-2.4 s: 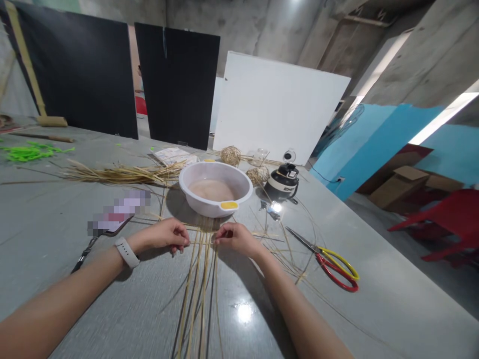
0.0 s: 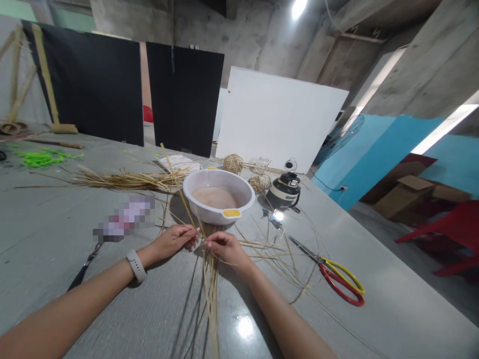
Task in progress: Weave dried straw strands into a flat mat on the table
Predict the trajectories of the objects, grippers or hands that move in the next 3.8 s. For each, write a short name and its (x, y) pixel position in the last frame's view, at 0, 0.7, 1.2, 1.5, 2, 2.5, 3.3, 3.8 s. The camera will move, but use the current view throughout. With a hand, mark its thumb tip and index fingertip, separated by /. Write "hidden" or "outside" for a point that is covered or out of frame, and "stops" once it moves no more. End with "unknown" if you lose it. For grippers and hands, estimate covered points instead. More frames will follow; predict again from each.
single dried straw strand: (202, 237) (195, 251) (198, 252) (207, 252) (211, 254) (213, 254) (209, 245) (208, 245)
left hand: (199, 230)/(195, 244) (187, 254)/(188, 254) (194, 252)/(187, 255) (196, 252)/(186, 254) (191, 250)/(184, 252) (198, 253)/(197, 252) (193, 250)/(197, 246) (194, 248)/(200, 248)
right hand: (204, 245)/(205, 246) (199, 254)/(196, 255) (204, 248)/(201, 250) (223, 252)/(223, 251) (237, 258)/(239, 261) (230, 256)/(236, 263) (230, 253)/(226, 251) (225, 253)/(219, 253)

